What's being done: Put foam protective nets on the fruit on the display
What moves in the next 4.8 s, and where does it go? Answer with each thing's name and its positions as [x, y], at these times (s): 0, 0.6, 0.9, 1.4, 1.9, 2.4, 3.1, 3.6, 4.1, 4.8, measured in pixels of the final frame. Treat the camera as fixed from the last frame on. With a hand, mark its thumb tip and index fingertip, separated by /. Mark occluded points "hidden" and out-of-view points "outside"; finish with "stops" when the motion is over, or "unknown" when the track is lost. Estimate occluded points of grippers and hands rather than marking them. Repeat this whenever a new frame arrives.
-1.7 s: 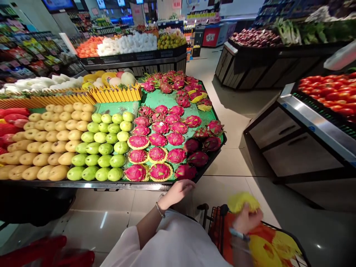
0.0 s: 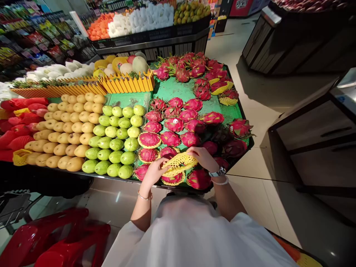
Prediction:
yellow foam net: [179, 164] [179, 171] [175, 171] [163, 166] [153, 165] [152, 164] [158, 158] [157, 163] [154, 169] [160, 169]
pink dragon fruit: [170, 139] [170, 139] [170, 139] [170, 139] [170, 139] [171, 137] [165, 148] [160, 164] [163, 162] [164, 159]
left hand: [171, 165]/[170, 162] [169, 175]/[172, 167] [162, 171]/[162, 170] [153, 161]/[165, 157] [142, 161]/[152, 156] [140, 159]/[153, 155] [151, 152]/[158, 148] unknown
right hand: [187, 153]/[185, 157] [191, 163]/[188, 163] [187, 165]/[184, 166] [172, 163]/[171, 154] [168, 146]/[166, 132] [172, 143]/[170, 131] [165, 158]/[164, 140] [163, 175]/[156, 155] [163, 173]/[158, 151] [165, 162]/[165, 144]

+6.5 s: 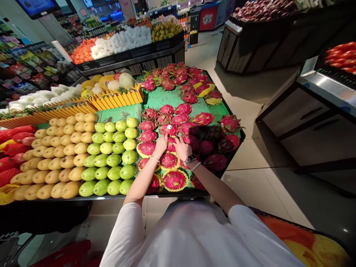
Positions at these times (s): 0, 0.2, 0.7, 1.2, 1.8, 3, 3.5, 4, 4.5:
yellow foam net: [172, 150] [174, 138] stops
yellow foam net: hidden hidden hidden [323, 242] [190, 166] [143, 169] [133, 174] [140, 172] [154, 175]
pink dragon fruit: [148, 136] [148, 136] [148, 136] [148, 136] [148, 136] [148, 136] [148, 136] [149, 132] [152, 166]
left hand: [168, 136]/[169, 139] [167, 136]/[168, 137] [170, 153]/[169, 141] [182, 155]/[184, 146] [183, 162]/[180, 152] [129, 174]/[137, 163] [120, 179]/[126, 170] [123, 176]/[134, 167] [138, 164]/[148, 158]
right hand: [173, 144]/[173, 139] [198, 154]/[194, 147] [340, 239]/[342, 237] [323, 220]/[321, 218] [204, 160]/[192, 160] [151, 148]/[148, 145] [148, 139]/[142, 140] [152, 137]/[145, 126] [157, 172]/[141, 162]

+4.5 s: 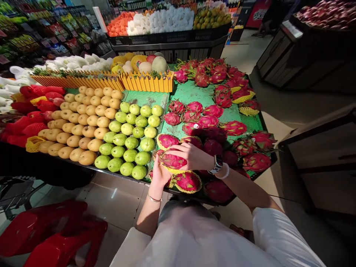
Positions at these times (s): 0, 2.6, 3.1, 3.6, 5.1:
yellow foam net: [171, 169] [178, 131] stops
pink dragon fruit: [173, 159] [171, 128] stops
left hand: [159, 153]/[169, 150] [142, 141]/[147, 139] [153, 146]/[154, 144] [161, 146]/[162, 142] [200, 155]/[202, 154]

